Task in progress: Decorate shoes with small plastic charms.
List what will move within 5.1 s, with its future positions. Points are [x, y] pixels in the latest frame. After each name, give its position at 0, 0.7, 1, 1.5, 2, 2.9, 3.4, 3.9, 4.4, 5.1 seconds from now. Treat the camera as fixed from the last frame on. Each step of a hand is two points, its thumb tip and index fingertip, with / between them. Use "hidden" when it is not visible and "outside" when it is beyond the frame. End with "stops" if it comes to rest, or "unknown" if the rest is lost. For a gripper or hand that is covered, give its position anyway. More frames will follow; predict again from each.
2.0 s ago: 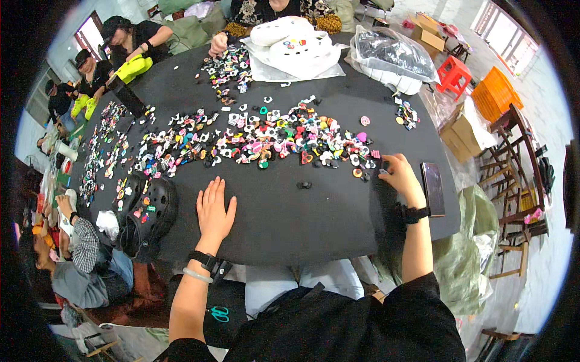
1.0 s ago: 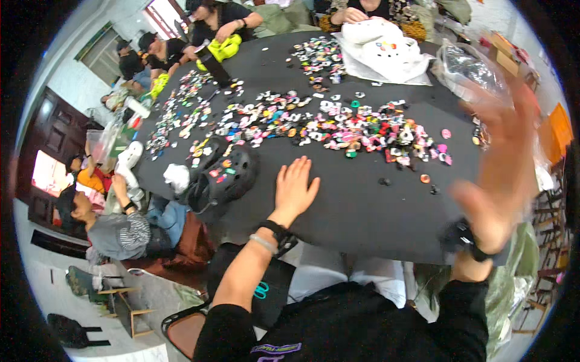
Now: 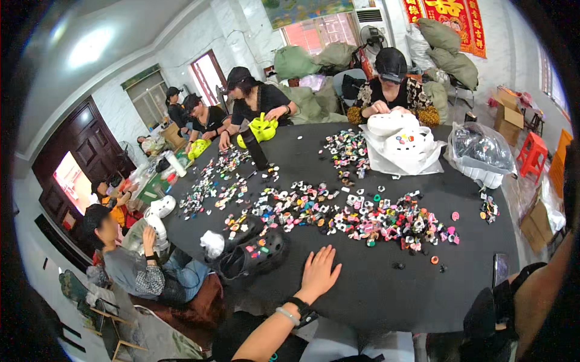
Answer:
left hand: [339, 264]/[332, 248] [208, 253]/[214, 253] [203, 219]/[204, 218] [229, 225]/[230, 219] [229, 219]/[228, 217] [232, 226]/[232, 223] [220, 217]/[218, 206] [207, 221]/[209, 206] [199, 228]/[195, 213] [342, 294]/[339, 273]
right hand: [474, 238]/[516, 185] [366, 314]/[370, 289] [362, 314]/[372, 293] [367, 316]/[375, 297] [368, 317]/[375, 297] [366, 307]/[367, 290] [367, 319]/[372, 297] [366, 318]/[370, 296] [363, 313]/[369, 293] [357, 310]/[364, 291]

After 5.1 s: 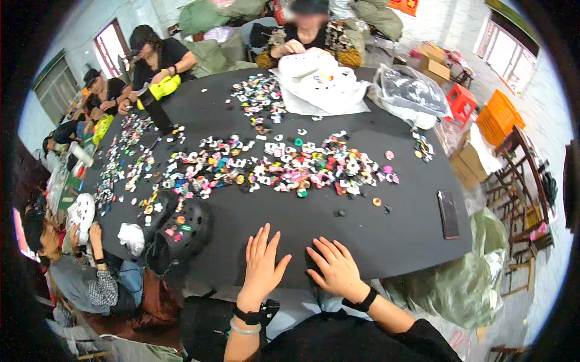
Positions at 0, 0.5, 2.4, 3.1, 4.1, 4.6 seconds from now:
left hand: [288, 256]/[278, 234] [297, 257]/[287, 237] [290, 257]/[281, 239] [291, 257]/[280, 240] [300, 252]/[290, 234] [303, 253]/[292, 234]
right hand: [311, 270]/[312, 248] [340, 221]/[336, 210] [430, 153]/[427, 149] [417, 153]/[415, 155] [404, 161]/[401, 149] [377, 238]/[374, 217]

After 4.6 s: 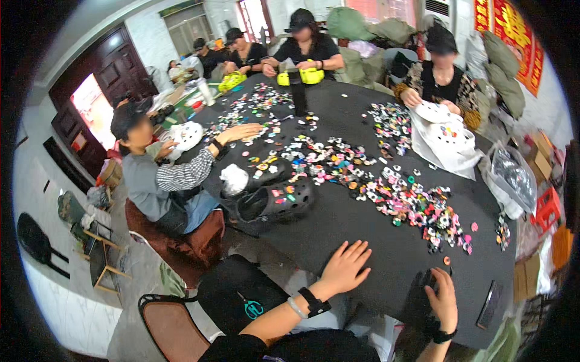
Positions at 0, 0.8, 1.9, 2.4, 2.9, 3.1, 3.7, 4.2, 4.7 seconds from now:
left hand: [368, 269]/[368, 249] [413, 224]/[420, 207] [378, 187]/[380, 185] [377, 194]/[384, 185] [380, 196]/[382, 186] [372, 187]/[373, 177] [418, 204]/[422, 194] [411, 208]/[418, 206] [430, 218]/[440, 211]
right hand: [429, 289]/[437, 270] [412, 288]/[424, 275] stops

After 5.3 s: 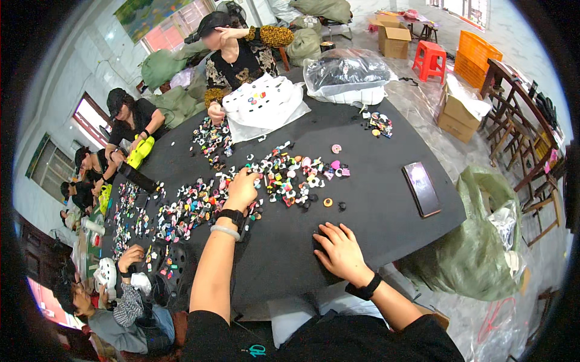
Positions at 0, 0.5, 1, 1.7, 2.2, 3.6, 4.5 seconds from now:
left hand: [251, 188]/[258, 175] [290, 188]/[295, 176] [260, 222]/[259, 209] [245, 221]/[240, 213] [245, 226]/[240, 213] unknown
right hand: [318, 251]/[318, 235] [319, 252]/[318, 237] [323, 250]/[321, 236] [328, 201]/[325, 193] [307, 213]/[302, 202] [305, 190]/[302, 175] [306, 187]/[305, 179]

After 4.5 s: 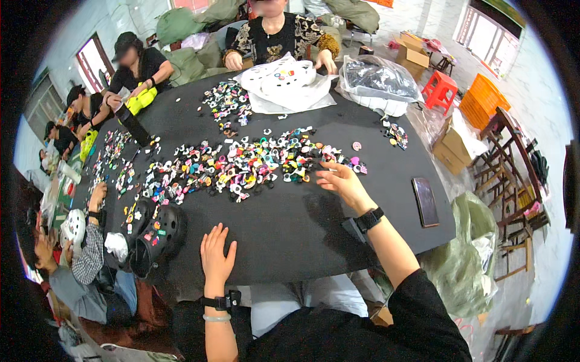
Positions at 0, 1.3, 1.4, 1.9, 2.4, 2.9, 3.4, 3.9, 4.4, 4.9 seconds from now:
beige clog with charms (left shoe): hidden [461, 275] [461, 275] [454, 272] [480, 245] [290, 244] [261, 257] [259, 253] [247, 248] [244, 248]
beige clog with charms (right shoe): hidden [479, 284] [479, 284] [475, 280] [513, 237] [341, 211] [298, 232] [303, 234] [293, 245] [292, 246]
clear plastic shoe bag: hidden [467, 280] [467, 280] [461, 277] [497, 240] [316, 232] [288, 254] [288, 257] [278, 261] [271, 267]
right hand: [323, 175]/[320, 167] [422, 274]/[423, 268] [456, 271]/[460, 267] [465, 283]/[463, 293] [522, 274]/[518, 264] [381, 216]/[381, 226] [379, 261]/[355, 253] [347, 287]/[350, 260] [365, 285]/[367, 285] [342, 334]/[340, 330]

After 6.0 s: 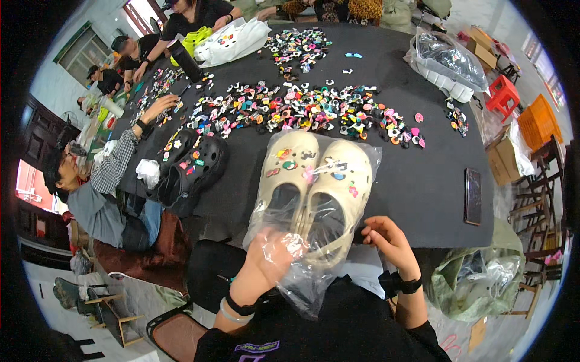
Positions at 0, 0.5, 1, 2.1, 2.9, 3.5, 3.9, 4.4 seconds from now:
beige clog with charms (left shoe): [284, 188] [277, 204] [275, 205] [342, 206] [350, 209] [347, 215] [296, 210] [264, 170]
beige clog with charms (right shoe): [335, 201] [319, 240] [322, 238] [369, 254] [373, 255] [368, 261] [400, 223] [395, 219]
clear plastic shoe bag: [310, 217] [294, 231] [295, 229] [335, 236] [346, 231] [341, 237] [392, 194] [384, 194]
left hand: [293, 253]/[304, 246] [250, 274]/[257, 270] [275, 268]/[269, 241] [288, 256]/[282, 230] [308, 246]/[296, 215] [307, 253]/[294, 216] [252, 238]/[244, 209] [232, 216]/[225, 200]
right hand: [371, 234]/[367, 224] [363, 208]/[362, 199] [364, 206]/[365, 210] [428, 214]/[434, 230] [408, 174]/[400, 179] [407, 170]/[408, 175] [470, 157]/[466, 163] [462, 177]/[462, 169]

